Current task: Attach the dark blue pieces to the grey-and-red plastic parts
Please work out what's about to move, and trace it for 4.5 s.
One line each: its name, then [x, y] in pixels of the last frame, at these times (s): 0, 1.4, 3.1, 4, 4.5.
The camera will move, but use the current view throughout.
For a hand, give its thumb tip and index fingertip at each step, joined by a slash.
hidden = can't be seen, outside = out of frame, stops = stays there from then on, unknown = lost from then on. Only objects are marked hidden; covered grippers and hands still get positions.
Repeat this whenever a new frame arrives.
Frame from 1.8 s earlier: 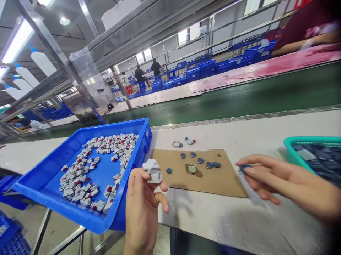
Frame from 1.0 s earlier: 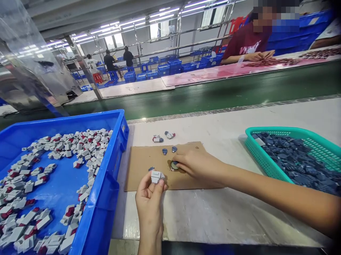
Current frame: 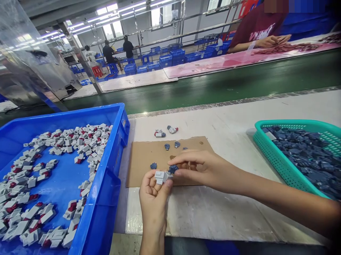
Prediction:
grey-and-red plastic part: [161, 177] [151, 174] hidden hidden hidden
dark blue plastic piece: [173, 169] [156, 169] hidden hidden hidden
left hand: [171, 178]/[159, 171] [158, 174]/[155, 172] unknown
right hand: [177, 171]/[168, 166] [158, 178]/[152, 162] unknown

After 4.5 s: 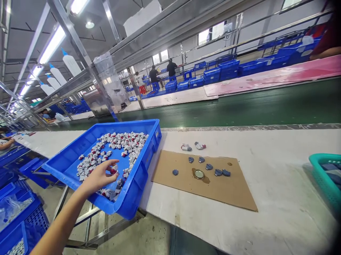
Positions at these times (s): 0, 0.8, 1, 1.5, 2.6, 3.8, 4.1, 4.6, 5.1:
grey-and-red plastic part: [112, 169] [180, 193] [176, 193] [175, 185] [175, 181] [178, 182] [177, 182] [180, 185] [173, 181]
dark blue plastic piece: hidden hidden [213, 177] [204, 171] hidden [185, 175] [185, 177] [187, 183] [178, 177]
left hand: [119, 174]/[120, 162] [189, 200]/[176, 187] [185, 197]/[174, 193] [173, 186]/[169, 176] [176, 180]/[177, 177] [182, 183]/[176, 177] [181, 182]/[176, 178] [185, 185]/[180, 180] [178, 182]/[176, 180]

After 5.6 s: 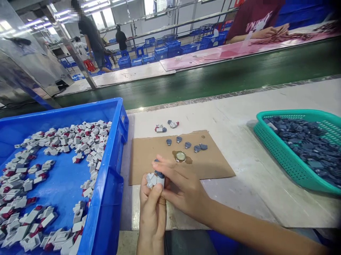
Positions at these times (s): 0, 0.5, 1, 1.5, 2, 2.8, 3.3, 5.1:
grey-and-red plastic part: [155, 181] [159, 184] [161, 186] [165, 183] [161, 181] [156, 179] [171, 181] hidden
dark blue plastic piece: [159, 174] [162, 176] [165, 179] [168, 176] [166, 178] [163, 179] [179, 185] hidden
left hand: [158, 181]/[153, 170] [163, 184]/[159, 174] [162, 186]/[161, 178] [168, 182]/[166, 171] [164, 180]/[161, 169] [157, 175]/[152, 172] [172, 178]/[175, 181] unknown
right hand: [162, 183]/[153, 168] [158, 183]/[144, 157] [154, 184]/[142, 163] [162, 188]/[146, 162] [158, 185]/[156, 174] [162, 200]/[147, 163] [179, 146]/[161, 145] [207, 178]/[184, 162]

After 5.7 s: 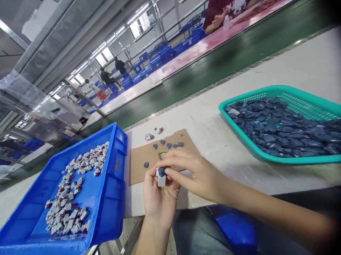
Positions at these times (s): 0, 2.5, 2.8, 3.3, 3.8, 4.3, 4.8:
grey-and-red plastic part: [161, 180] hidden hidden hidden [184, 145] [204, 139] [191, 145]
dark blue plastic piece: [161, 171] hidden hidden hidden hidden [218, 147] [202, 141]

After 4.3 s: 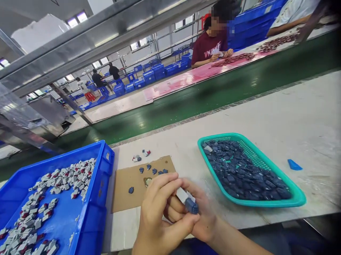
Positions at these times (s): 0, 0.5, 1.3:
grey-and-red plastic part: [182, 196] [172, 195] [169, 188]
dark blue plastic piece: [191, 206] [181, 193] [164, 190]
left hand: [193, 213]/[182, 181] [182, 200]/[180, 185] [163, 196]/[164, 179]

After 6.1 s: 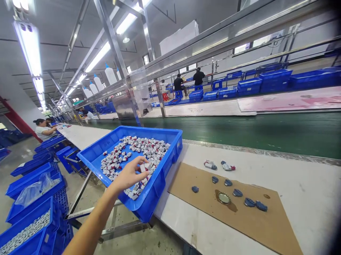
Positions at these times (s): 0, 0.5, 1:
grey-and-red plastic part: [144, 168] [223, 214] [215, 201]
left hand: [148, 174]/[150, 166] [232, 219]/[219, 199] [217, 201]/[210, 191]

